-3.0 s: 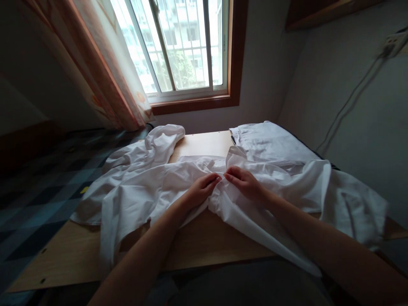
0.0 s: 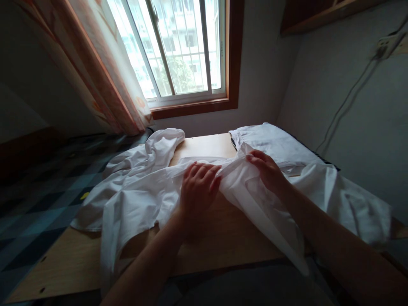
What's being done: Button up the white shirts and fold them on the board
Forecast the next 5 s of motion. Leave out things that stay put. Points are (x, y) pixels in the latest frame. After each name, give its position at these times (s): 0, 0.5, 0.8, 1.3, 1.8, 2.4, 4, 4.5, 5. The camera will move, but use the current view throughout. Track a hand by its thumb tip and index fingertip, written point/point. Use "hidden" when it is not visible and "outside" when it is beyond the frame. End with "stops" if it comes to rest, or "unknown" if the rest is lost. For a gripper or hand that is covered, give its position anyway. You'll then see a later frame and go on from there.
white long-sleeved shirt: (233, 183) (234, 188) (233, 186) (232, 188) (232, 189) (231, 194) (233, 169) (234, 179) (237, 185)
left hand: (214, 177)/(220, 168) (225, 187)/(226, 180) (227, 186)/(228, 183) (223, 185)/(226, 180) (224, 184)/(225, 180) (222, 185)/(225, 185) (179, 154)/(179, 159) (207, 172)/(211, 163) (223, 187)/(225, 185)
right hand: (248, 157)/(249, 161) (254, 154)/(251, 158) (247, 168)/(242, 152) (234, 176)/(237, 181) (231, 175)/(232, 180) (227, 188)/(227, 183) unknown

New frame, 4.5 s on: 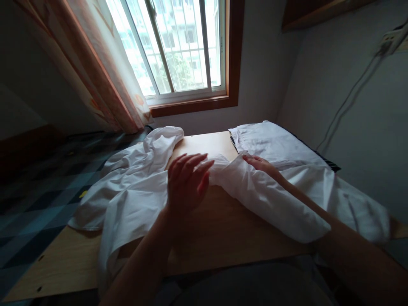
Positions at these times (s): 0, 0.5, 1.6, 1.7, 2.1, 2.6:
white long-sleeved shirt: (233, 178) (235, 184) (228, 177) (228, 179) (229, 183) (226, 194)
left hand: (204, 171)/(209, 163) (221, 186)/(223, 184) (208, 172)/(214, 168) (207, 171)/(213, 166) (214, 174)/(216, 171) (222, 182)/(218, 186)
right hand: (242, 158)/(243, 164) (258, 149)/(260, 156) (252, 154)/(253, 161) (248, 163)/(249, 168) (245, 184)/(246, 188) (227, 188)/(218, 181)

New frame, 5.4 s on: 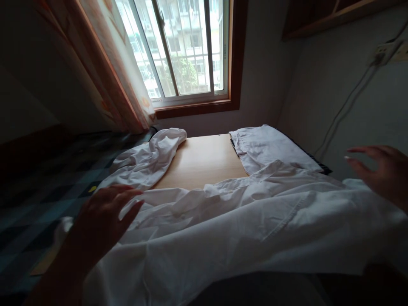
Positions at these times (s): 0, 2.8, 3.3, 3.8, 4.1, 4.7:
white long-sleeved shirt: (229, 225) (269, 225) (162, 190) (124, 178) (131, 183) (113, 184)
left hand: (144, 203)/(144, 197) (269, 267)/(252, 222) unknown
right hand: (349, 162)/(345, 155) (260, 113)/(252, 116) (263, 157)/(264, 148) (259, 163)/(257, 157) (258, 164)/(255, 158) (245, 157)/(247, 150)

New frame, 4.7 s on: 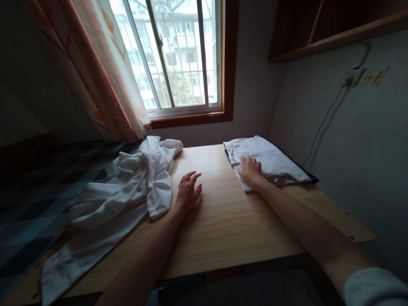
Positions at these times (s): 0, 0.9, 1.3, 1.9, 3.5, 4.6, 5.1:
pale pinkish-white shirt: (266, 160) (252, 156) (241, 172) (224, 212) hidden (229, 248) (225, 234)
left hand: (200, 184)/(201, 175) (215, 184)/(203, 166) (200, 172)/(204, 170) unknown
right hand: (240, 168)/(242, 160) (265, 126)/(259, 130) (257, 134)/(247, 140) (252, 146)/(248, 144) unknown

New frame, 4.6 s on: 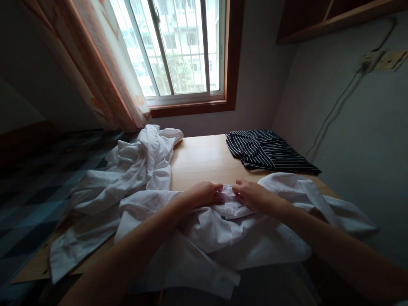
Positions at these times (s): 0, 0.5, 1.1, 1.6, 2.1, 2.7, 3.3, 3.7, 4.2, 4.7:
pale pinkish-white shirt: (226, 234) (223, 222) (223, 221) (223, 222) (222, 220) (223, 219) (223, 220) (223, 217) (224, 219) (227, 215)
left hand: (221, 201)/(221, 195) (211, 173)/(218, 167) (215, 175)/(218, 175) (216, 175)/(215, 176) (207, 168)/(204, 170) (218, 176)/(220, 177) (218, 175)/(219, 175) (210, 171)/(211, 171) (207, 176)/(210, 173) (220, 175)/(222, 179)
right hand: (235, 196)/(235, 198) (224, 166)/(223, 169) (226, 169)/(226, 170) (222, 172)/(224, 173) (228, 167)/(225, 166) (236, 158)/(236, 159) (235, 158)/(235, 159) (244, 153)/(245, 152) (217, 187)/(220, 187) (221, 166)/(225, 170)

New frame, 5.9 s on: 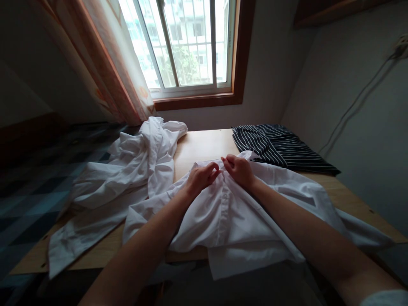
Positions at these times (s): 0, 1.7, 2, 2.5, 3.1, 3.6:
pale pinkish-white shirt: (228, 212) (232, 210) (231, 210) (229, 204) stops
left hand: (219, 171)/(217, 172) (223, 178)/(227, 177) (223, 179)/(226, 177) (216, 172)/(220, 168) (217, 173)/(219, 171) (217, 175)/(215, 176)
right hand: (223, 159)/(229, 168) (249, 139)/(249, 152) (245, 140)/(248, 152) (221, 164)/(229, 174) (222, 172)/(222, 177) (218, 170)/(221, 179)

